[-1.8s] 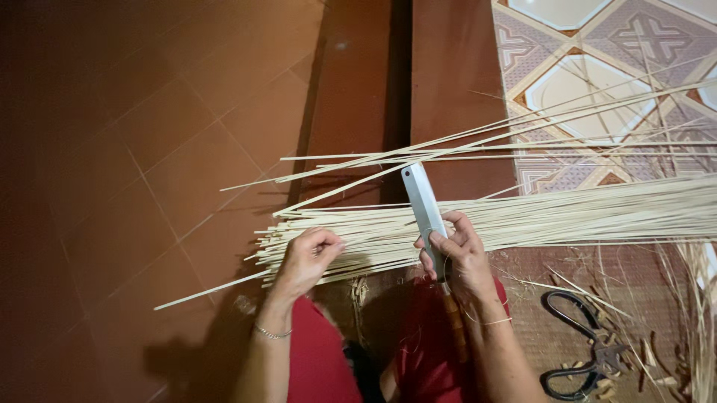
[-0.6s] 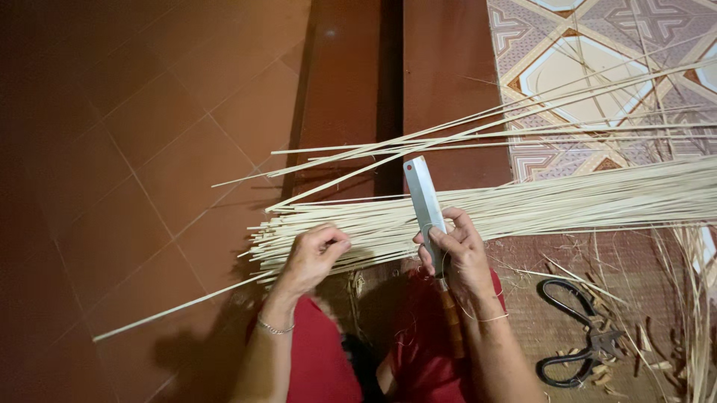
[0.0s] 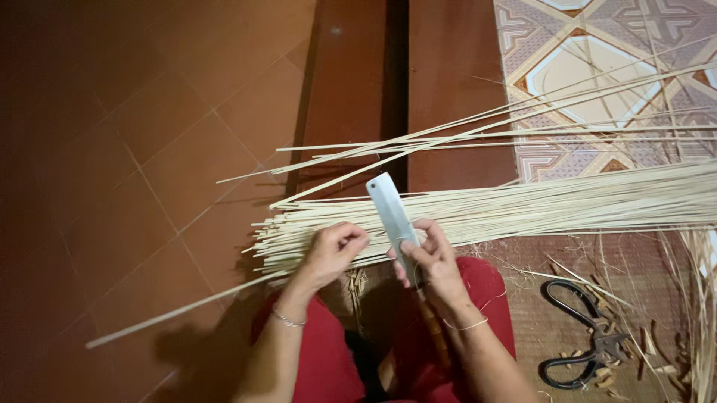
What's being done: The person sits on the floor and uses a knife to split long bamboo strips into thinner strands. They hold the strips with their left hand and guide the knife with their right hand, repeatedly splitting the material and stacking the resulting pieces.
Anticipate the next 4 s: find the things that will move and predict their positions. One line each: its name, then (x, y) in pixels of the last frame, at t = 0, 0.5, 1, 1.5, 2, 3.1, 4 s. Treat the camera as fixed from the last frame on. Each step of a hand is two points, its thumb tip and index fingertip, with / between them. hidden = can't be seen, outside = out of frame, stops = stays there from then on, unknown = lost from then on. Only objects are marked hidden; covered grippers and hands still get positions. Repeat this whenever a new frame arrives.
knife with wooden handle: (408, 263) (447, 253) (464, 251) (433, 261) (469, 253) (530, 250) (492, 250)
long thin bamboo strip: (364, 241) (348, 243) (332, 245) (359, 247) (332, 245) (256, 240) (112, 87)
left hand: (366, 240)/(367, 241) (352, 244)/(353, 245) (335, 245)/(335, 246) (369, 245)/(369, 245) (345, 247)/(346, 247) (290, 228)/(292, 227) (47, 113)/(35, 106)
right hand: (405, 242)/(408, 228) (445, 228)/(449, 214) (465, 224)/(470, 212) (429, 236)/(432, 220) (469, 225)/(475, 212) (542, 223)/(550, 205) (498, 222)/(492, 195)

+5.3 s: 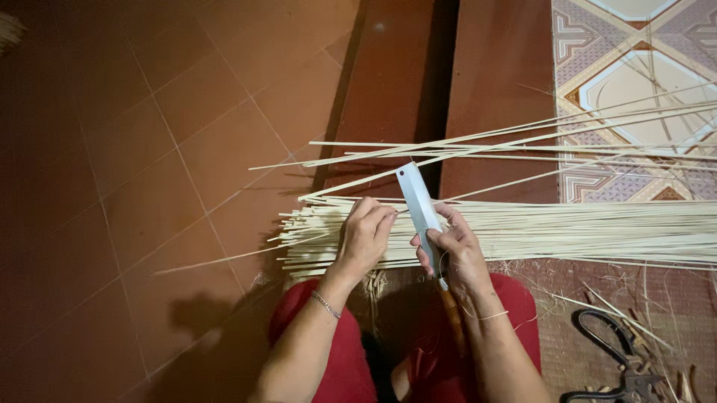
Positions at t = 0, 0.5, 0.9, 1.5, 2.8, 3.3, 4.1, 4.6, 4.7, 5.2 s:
knife with wooden handle: (434, 257) (426, 257) (447, 250) (467, 249) (467, 250) (431, 262) (484, 250) (513, 248) (529, 250) (532, 250)
long thin bamboo strip: (409, 209) (416, 220) (414, 219) (401, 221) (371, 229) (390, 230) (341, 237) (305, 243) (295, 246) (284, 239)
left hand: (393, 215)/(394, 214) (393, 225)/(393, 226) (381, 227)/(380, 227) (348, 229)/(348, 227) (352, 234)/(353, 234) (387, 233)/(388, 233) (341, 238)/(343, 237) (319, 241)/(321, 238) (312, 242)/(314, 239) (315, 233)/(316, 230)
right hand: (430, 233)/(427, 207) (424, 235)/(422, 223) (446, 228)/(447, 216) (469, 224)/(472, 207) (467, 225)/(469, 211) (428, 237)/(431, 223) (486, 225)/(491, 210) (520, 223)/(523, 210) (538, 224)/(543, 211) (542, 222)/(543, 192)

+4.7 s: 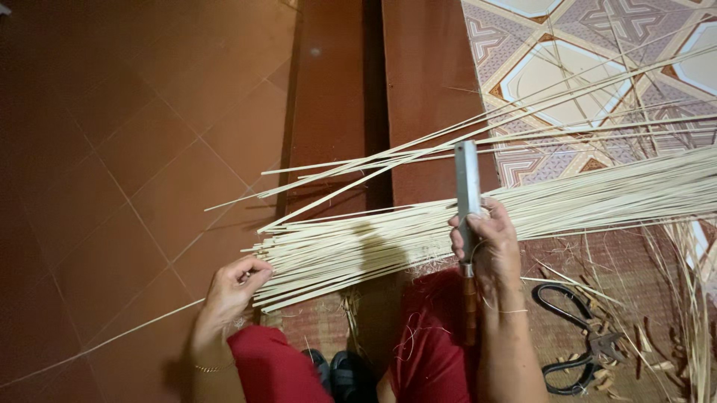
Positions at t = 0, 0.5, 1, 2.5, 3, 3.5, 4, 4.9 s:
knife with wooden handle: (468, 241) (470, 240) (402, 263) (413, 260) (429, 254) (458, 243) (394, 271) (379, 278)
long thin bamboo strip: (247, 282) (239, 277) (272, 276) (290, 275) (288, 274) (272, 274) (286, 276) (349, 251)
left hand: (269, 273)/(271, 270) (271, 264)/(271, 261) (299, 266)/(303, 260) (316, 260)/(314, 264) (314, 262)/(310, 265) (296, 264)/(293, 266) (319, 254)/(323, 255) (337, 256)/(337, 258)
right hand: (470, 215)/(473, 202) (471, 213)/(470, 184) (398, 238)/(395, 235) (406, 235)/(404, 228) (427, 228)/(426, 223) (460, 218)/(455, 206) (383, 248)/(373, 225) (375, 257)/(372, 248)

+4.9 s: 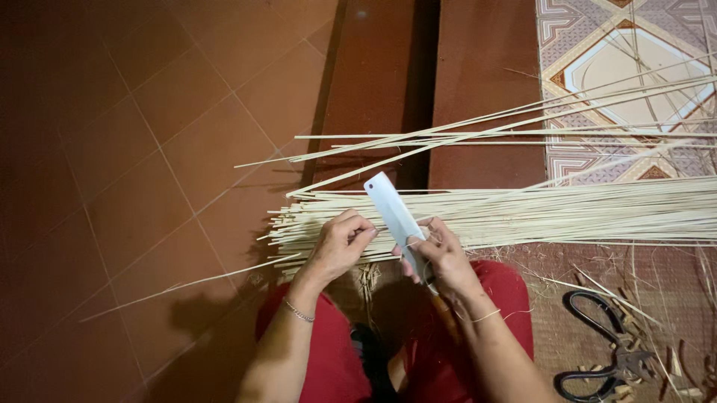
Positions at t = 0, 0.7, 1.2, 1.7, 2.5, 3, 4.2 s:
knife with wooden handle: (414, 260) (451, 250) (430, 254) (443, 251) (427, 255) (459, 246) (458, 251)
long thin bamboo strip: (387, 227) (366, 231) (370, 233) (361, 233) (340, 246) (326, 245) (198, 109)
left hand: (373, 231)/(373, 233) (356, 233)/(355, 236) (377, 234)/(377, 235) (370, 231)/(369, 233) (377, 236)/(377, 235) (356, 237)/(356, 238) (187, 109)/(181, 116)
right hand: (413, 238)/(411, 229) (451, 221)/(452, 216) (427, 228)/(428, 223) (443, 223)/(445, 221) (425, 229)/(425, 227) (460, 218)/(458, 216) (457, 218)/(458, 195)

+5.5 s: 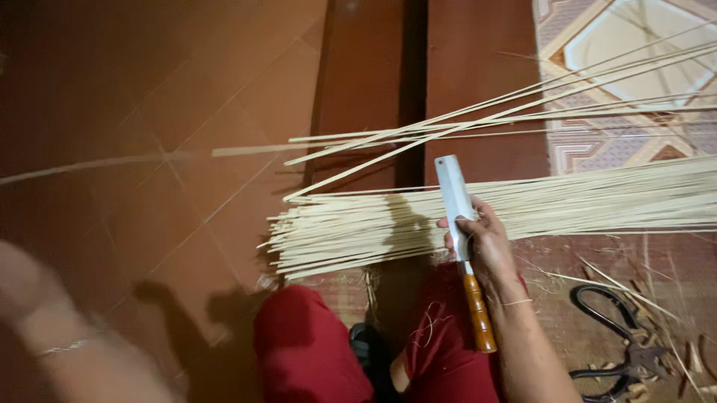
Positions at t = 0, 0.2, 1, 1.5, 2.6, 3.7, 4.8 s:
knife with wooden handle: (464, 252) (463, 253) (472, 252) (474, 242) (479, 249) (417, 275) (455, 263)
long thin bamboo strip: (90, 165) (315, 140) (450, 125) hidden hidden hidden hidden
long thin bamboo strip: (504, 113) (504, 113) (504, 113) (480, 110) (487, 175) (435, 229) (417, 228)
left hand: (37, 227)/(12, 222) outside (358, 150)/(366, 151) (376, 146)/(385, 147) (380, 189)/(380, 189) (378, 240)/(375, 241) (334, 241)/(333, 241)
right hand: (461, 220)/(460, 200) (458, 220)/(458, 199) (473, 217)/(466, 198) (475, 214)/(471, 193) (481, 215)/(477, 193) (415, 248)/(413, 234) (454, 231)/(456, 221)

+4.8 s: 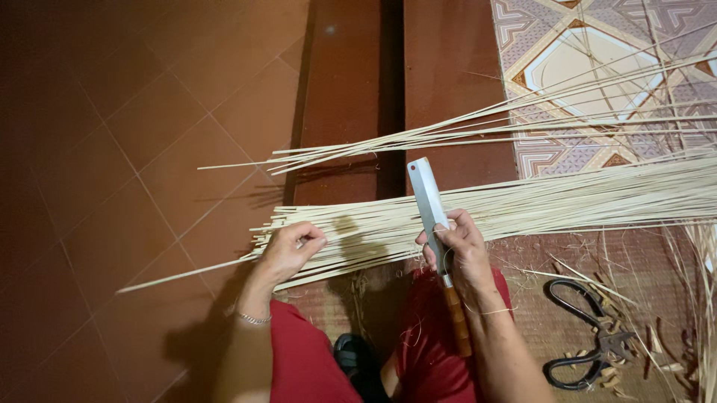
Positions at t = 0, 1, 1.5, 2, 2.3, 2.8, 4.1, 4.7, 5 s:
knife with wooden handle: (441, 255) (429, 258) (440, 256) (412, 266) (443, 255) (449, 253) (458, 253) (489, 249) (509, 248)
long thin bamboo strip: (409, 218) (377, 234) (372, 228) (375, 234) (361, 237) (339, 240) (309, 249) (272, 257) (259, 258)
left hand: (326, 242)/(324, 242) (345, 243)/(343, 244) (324, 242)/(324, 241) (368, 237)/(368, 241) (345, 239)/(344, 242) (327, 241)/(328, 242) (319, 245)/(318, 247) (284, 249)/(285, 249) (268, 251)/(269, 251)
right hand: (440, 225)/(441, 216) (427, 232)/(428, 223) (438, 226)/(440, 218) (408, 237)/(409, 229) (440, 226)/(443, 218) (450, 224)/(450, 215) (459, 223)/(460, 211) (493, 220)/(496, 206) (518, 219)/(522, 206)

